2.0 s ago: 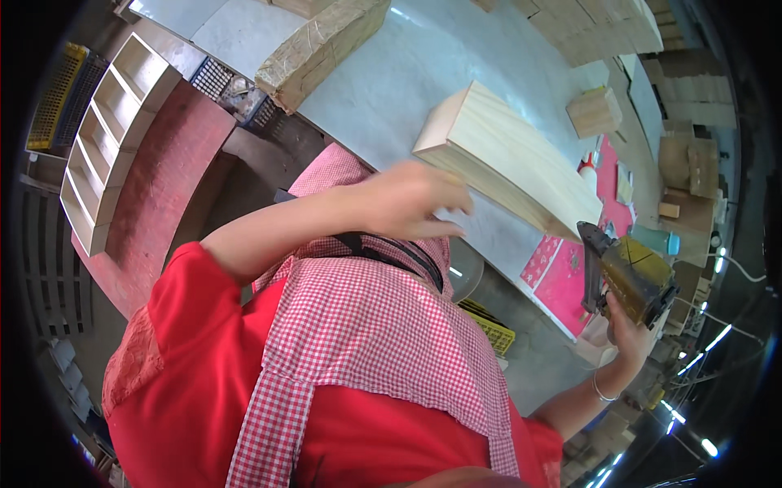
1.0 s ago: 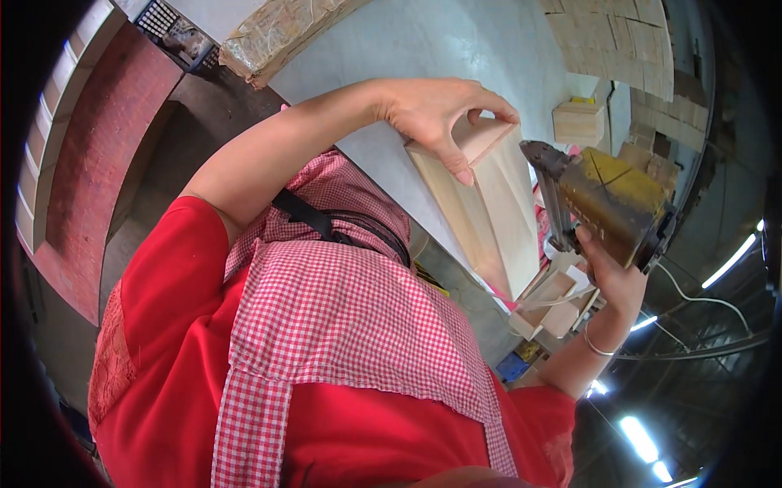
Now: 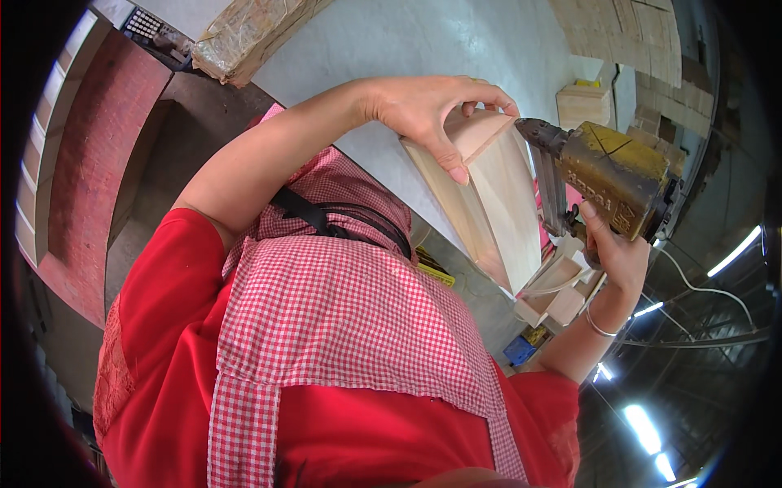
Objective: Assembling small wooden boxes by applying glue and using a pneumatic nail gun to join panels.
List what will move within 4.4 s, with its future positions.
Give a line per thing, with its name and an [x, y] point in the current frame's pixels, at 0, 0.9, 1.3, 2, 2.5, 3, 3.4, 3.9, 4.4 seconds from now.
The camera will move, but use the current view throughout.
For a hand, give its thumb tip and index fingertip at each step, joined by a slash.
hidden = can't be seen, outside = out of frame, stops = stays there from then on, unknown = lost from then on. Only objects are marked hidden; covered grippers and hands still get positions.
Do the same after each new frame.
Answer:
rectangular wooden box frame: [486, 198] [488, 211] [485, 213] [490, 204] [468, 138] [441, 107] [456, 122] [468, 130] [510, 102]
yellow pneumatic nail gun: [611, 178] [594, 214] [589, 214] [607, 221] [550, 236] [530, 226] [534, 235] stops
left hand: [455, 184]/[507, 115] [462, 156]/[502, 104] [455, 138]/[498, 103] [457, 129]/[494, 94] [430, 46]/[404, 39] [436, 23]/[388, 8] [373, 24]/[361, 38] outside/[430, 8] outside
right hand: [577, 207]/[593, 184] [556, 252]/[576, 226] [547, 251]/[570, 227] [563, 257]/[576, 244] [529, 254]/[553, 248] [515, 234]/[534, 236] [488, 238]/[476, 219] [564, 217]/[533, 190] [569, 220]/[559, 191]

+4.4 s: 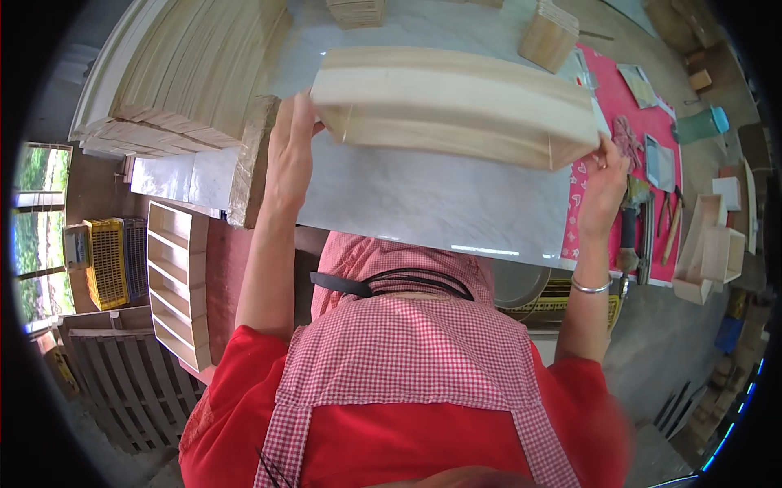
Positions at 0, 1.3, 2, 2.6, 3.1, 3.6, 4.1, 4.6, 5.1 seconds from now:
rectangular wooden box frame: [455, 107] [439, 143] stops
white glue bottle with red nozzle: [599, 116] [428, 160] [406, 139] [411, 88] [477, 100] [561, 133] [616, 164] [625, 189] [622, 245]
left hand: [299, 93]/[324, 94] [445, 221]/[459, 197] [448, 223]/[465, 196] unknown
right hand: [617, 154]/[589, 134] [429, 171]/[458, 119] [400, 153]/[425, 99] [399, 96]/[432, 55] [469, 102]/[502, 70] [560, 132]/[589, 112] [618, 164]/[641, 152] [627, 188]/[650, 176] [626, 246]/[651, 230]

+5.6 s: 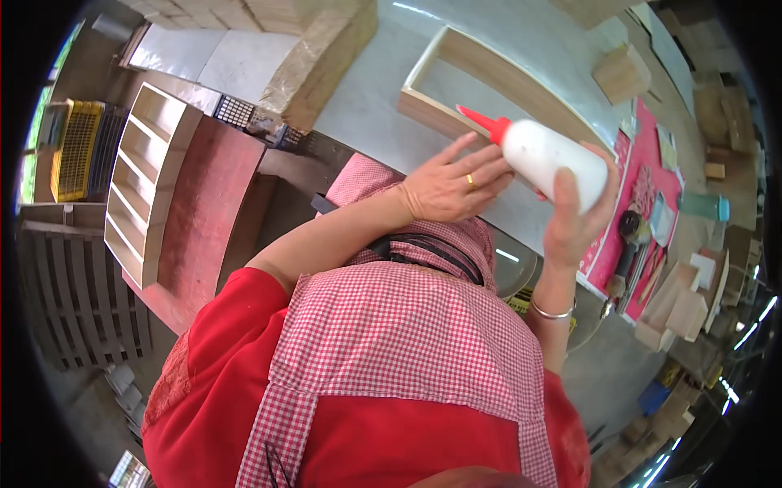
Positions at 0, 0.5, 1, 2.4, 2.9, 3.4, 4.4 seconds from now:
white glue bottle with red nozzle: [551, 163] [516, 130] [583, 194] [640, 193] [625, 261] [622, 268] [628, 159]
left hand: [486, 195]/[507, 180] [485, 200]/[500, 186] [477, 201]/[495, 189] [462, 204]/[479, 188] [464, 201]/[479, 184] unknown
right hand: [560, 171]/[586, 150] [517, 129]/[554, 107] [585, 195]/[612, 180] [639, 193]/[652, 206] [638, 274]/[649, 259] [627, 277]/[643, 265] [642, 268]/[649, 275]

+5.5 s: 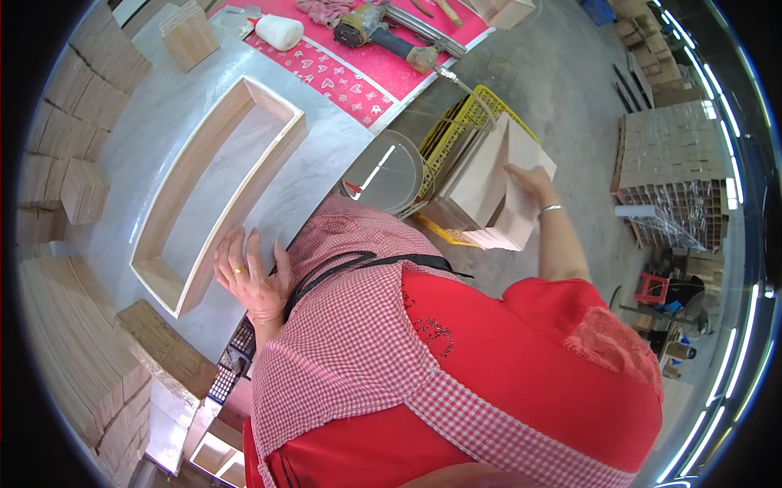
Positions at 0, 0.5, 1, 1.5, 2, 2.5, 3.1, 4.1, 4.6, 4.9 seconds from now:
thin plywood panel: [519, 193] [524, 24] [155, 293] [163, 253] [165, 283] [173, 251] [188, 222] [210, 188] [185, 224] [185, 224]
left hand: [273, 246]/[255, 230] [275, 255]/[262, 253] [205, 299]/[193, 303] [207, 296]/[193, 299] [196, 293]/[182, 296] [191, 308]/[180, 309] [189, 317]/[181, 318] [182, 325]/[181, 329] [207, 240]/[167, 234] [280, 146]/[234, 118]
right hand: [512, 166]/[548, 168] [536, 70]/[557, 45] [253, 164]/[154, 140] [259, 116]/[158, 125] [257, 148]/[159, 149] [257, 164]/[171, 162] [243, 161]/[176, 144] [312, 119]/[317, 111] [375, 58]/[376, 33] [392, 53]/[396, 23]

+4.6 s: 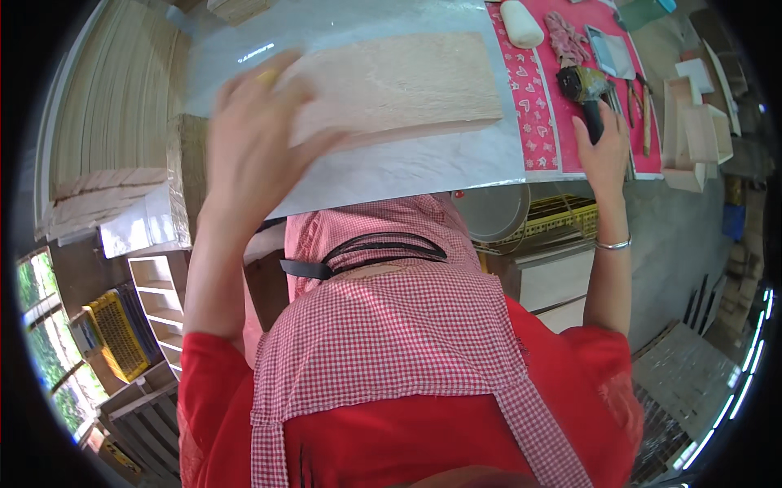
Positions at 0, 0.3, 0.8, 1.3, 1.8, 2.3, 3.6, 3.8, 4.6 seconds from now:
yellow pneumatic nail gun: [586, 89] [586, 86] [608, 104] [581, 112] [567, 95] [532, 103] [503, 101] [469, 95] [424, 107]
left hand: [333, 131]/[302, 94] [455, 115]/[439, 57] [452, 109]/[451, 51] [461, 109]/[448, 54] [457, 120]/[445, 64] [305, 152]/[288, 91] [325, 157]/[305, 101] [337, 136]/[316, 75] [350, 149]/[341, 68]
right hand: [576, 120]/[593, 102] [584, 124]/[606, 104] [594, 140]/[604, 152] [571, 155]/[584, 157] [562, 145]/[580, 149] [528, 145]/[548, 145] [503, 153]/[525, 167] [493, 150]/[517, 148] [455, 194]/[466, 138]

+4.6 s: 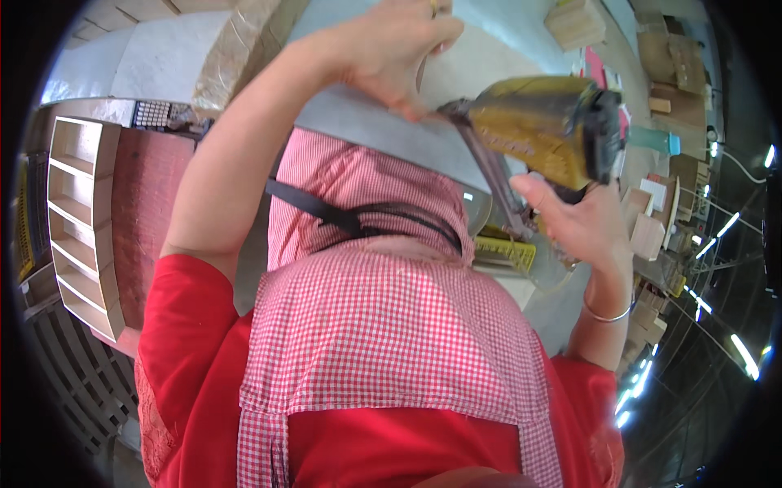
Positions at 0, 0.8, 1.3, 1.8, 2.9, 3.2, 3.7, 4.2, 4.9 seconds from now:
rectangular wooden box frame: [446, 104] [436, 90] [417, 93] [418, 97] [424, 106] [433, 128] stops
yellow pneumatic nail gun: [540, 127] [579, 193] [543, 194] [559, 184] [580, 178] [588, 188] [584, 195] [580, 195] [555, 176]
thin plywood panel: [477, 63] [471, 60] [461, 87] [461, 93] [439, 70] [448, 90] stops
left hand: [418, 105]/[455, 44] [426, 9]/outside outside outside [343, 28]/[307, 14] [389, 105]/[408, 46] [395, 113]/[410, 73] [429, 93]/[441, 56] [422, 121]/[435, 68]
right hand: [515, 185]/[527, 154] [553, 222]/[560, 212] [520, 225]/[536, 201] [538, 209]/[547, 197] [556, 196]/[562, 196] [570, 205]/[568, 224] [563, 212]/[563, 223] [552, 215]/[559, 212] [527, 199]/[528, 200]

